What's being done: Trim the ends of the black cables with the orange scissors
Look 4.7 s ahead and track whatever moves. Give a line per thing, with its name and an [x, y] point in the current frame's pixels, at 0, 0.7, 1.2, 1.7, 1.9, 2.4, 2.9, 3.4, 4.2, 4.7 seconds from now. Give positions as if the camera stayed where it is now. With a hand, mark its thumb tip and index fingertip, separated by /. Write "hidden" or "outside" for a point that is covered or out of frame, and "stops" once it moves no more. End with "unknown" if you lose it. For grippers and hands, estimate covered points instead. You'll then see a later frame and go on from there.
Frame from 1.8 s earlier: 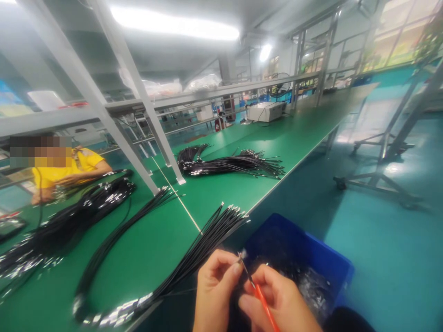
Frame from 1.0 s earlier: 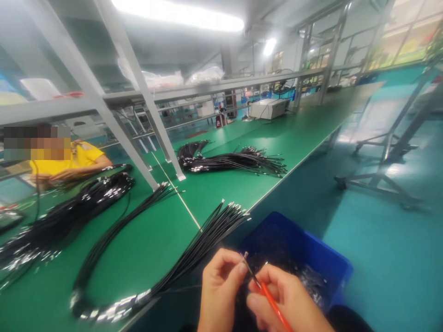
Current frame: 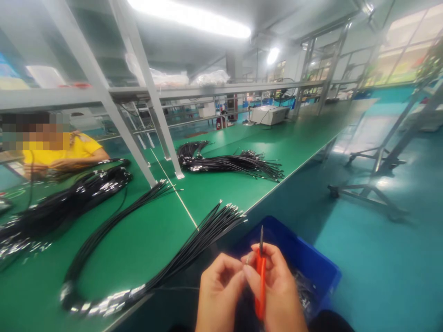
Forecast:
orange scissors: [261, 272] [265, 272] [259, 278] [268, 295] [268, 293] [292, 278] [288, 268] [310, 259] [290, 277] [277, 284]
black cable: [188, 287] [188, 290] [185, 289] [175, 290] [175, 290] [185, 286] hidden hidden hidden hidden
black cable: hidden hidden hidden hidden hidden hidden [204, 251] [245, 260] [189, 290] [191, 286]
left hand: [252, 268]/[244, 278] [249, 268]/[245, 276] [244, 266]/[242, 271] [235, 265]/[232, 270] [238, 267]/[235, 273] [256, 281]/[254, 286] [195, 255]/[200, 256] [237, 263]/[242, 257] [258, 285]/[246, 294] [257, 269]/[254, 272]
right hand: [242, 262]/[253, 249] [247, 253]/[257, 246] [251, 264]/[254, 254] [275, 289]/[253, 293] [258, 284]/[246, 286] [285, 274]/[271, 266] [280, 255]/[268, 253] [287, 242]/[291, 237] [263, 259]/[274, 250] [260, 267]/[264, 260]

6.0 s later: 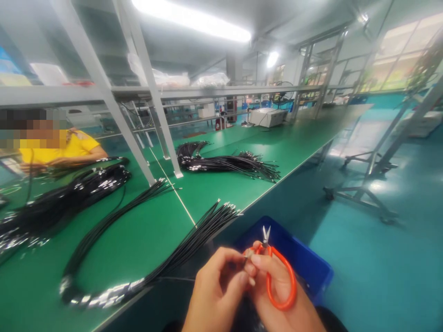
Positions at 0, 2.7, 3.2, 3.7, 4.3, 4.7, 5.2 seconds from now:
orange scissors: [273, 269] [259, 287] [259, 288] [263, 282] [268, 274] [277, 274] [274, 280]
left hand: [242, 267]/[243, 262] [234, 255]/[235, 257] [236, 258]/[239, 262] [242, 257]/[245, 261] [249, 267]/[248, 279] [245, 266]/[242, 275] [245, 264]/[243, 271]
right hand: [251, 252]/[255, 253] [235, 289]/[245, 286] [235, 285]/[243, 283] unknown

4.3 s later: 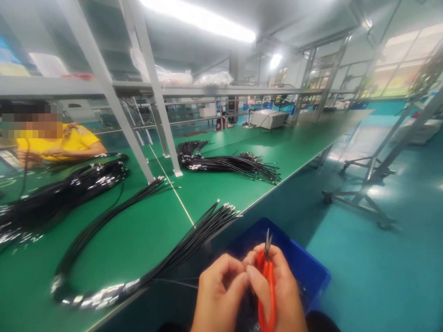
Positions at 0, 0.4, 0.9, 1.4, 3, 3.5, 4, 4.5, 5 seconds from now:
orange scissors: [267, 279] [277, 279] [273, 285] [270, 290] hidden [287, 283] [295, 269] [301, 270] [283, 275]
black cable: hidden hidden hidden hidden hidden hidden [178, 250] [189, 276] [185, 283]
left hand: [247, 270]/[246, 282] [244, 269]/[240, 278] [244, 267]/[242, 274] [242, 266]/[240, 274] [241, 266]/[242, 278] [254, 282]/[257, 290] [172, 246]/[176, 254] [246, 256]/[253, 252] [255, 275]/[247, 280]
right hand: [248, 260]/[256, 250] [255, 273]/[257, 262] unknown

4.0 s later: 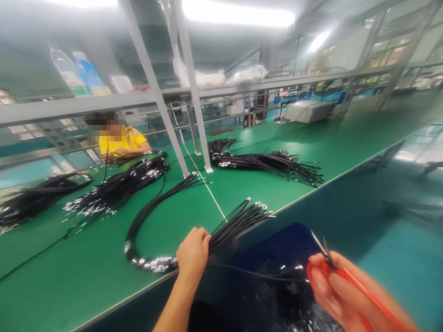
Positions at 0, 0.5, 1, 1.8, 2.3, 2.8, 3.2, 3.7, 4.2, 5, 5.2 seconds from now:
orange scissors: [343, 281] [351, 284] [326, 284] [310, 283] [313, 278] [308, 274] [297, 282] [295, 286] [284, 291] [289, 291] [290, 291]
black cable: [209, 238] [223, 262] [220, 266] [215, 263] [215, 261] [212, 260] [212, 262] [208, 260] [209, 257] [211, 259] [213, 259]
left hand: [205, 233]/[208, 241] [280, 255]/[288, 253] [290, 277]/[280, 280] [283, 263]/[282, 272] [272, 252]/[269, 256] [267, 257]/[271, 255] [272, 261]/[272, 268] [266, 252]/[265, 255] [266, 256]/[267, 259] [266, 254]/[269, 258] [267, 255]/[271, 261]
right hand: [330, 268]/[319, 257] [319, 255]/[322, 250] [299, 256]/[308, 251] [290, 264]/[289, 259] [294, 256]/[295, 255] [289, 252]/[289, 250] [284, 256]/[291, 248] [284, 279]/[281, 268] [261, 286]/[266, 283] unknown

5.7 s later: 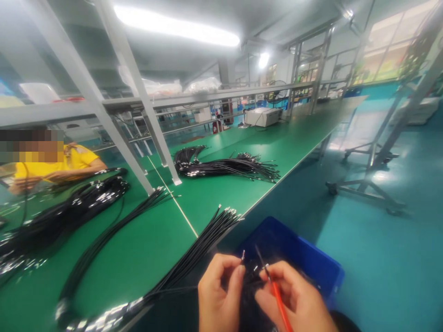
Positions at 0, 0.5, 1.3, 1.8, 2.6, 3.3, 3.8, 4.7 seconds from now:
orange scissors: [275, 289] [262, 273] [277, 291] [273, 290] [277, 287] [319, 271] [318, 257] [310, 254]
black cable: [184, 289] [187, 291] [178, 293] [178, 294] [174, 295] [199, 284] hidden hidden
black cable: hidden hidden hidden hidden hidden hidden [197, 262] [224, 240]
left hand: [242, 264]/[245, 268] [246, 268]/[250, 278] [241, 266]/[240, 273] [242, 267]/[240, 274] [234, 269]/[233, 276] [263, 272]/[269, 275] [212, 269]/[214, 267] [218, 250]/[217, 239]
right hand: [248, 287]/[259, 280] [244, 262]/[253, 248] [274, 287]/[257, 294] [268, 287]/[254, 297] [283, 301]/[259, 292] [306, 243]/[291, 241] [303, 244]/[295, 243] [283, 235]/[286, 230]

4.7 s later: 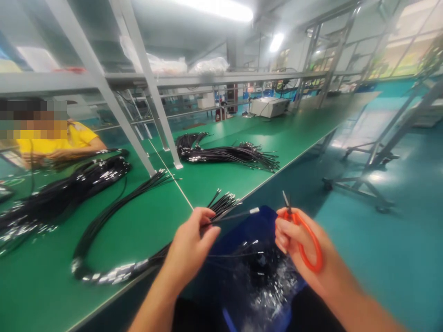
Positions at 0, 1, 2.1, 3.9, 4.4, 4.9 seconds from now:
orange scissors: [299, 232] [279, 251] [265, 248] hidden hidden [280, 232]
black cable: [221, 219] [191, 257] [180, 255] hidden hidden [189, 258]
left hand: [216, 226]/[215, 217] [249, 252]/[245, 262] [230, 231]/[232, 235] unknown
right hand: [277, 216]/[280, 212] [259, 234]/[266, 228] [249, 234]/[251, 230] unknown

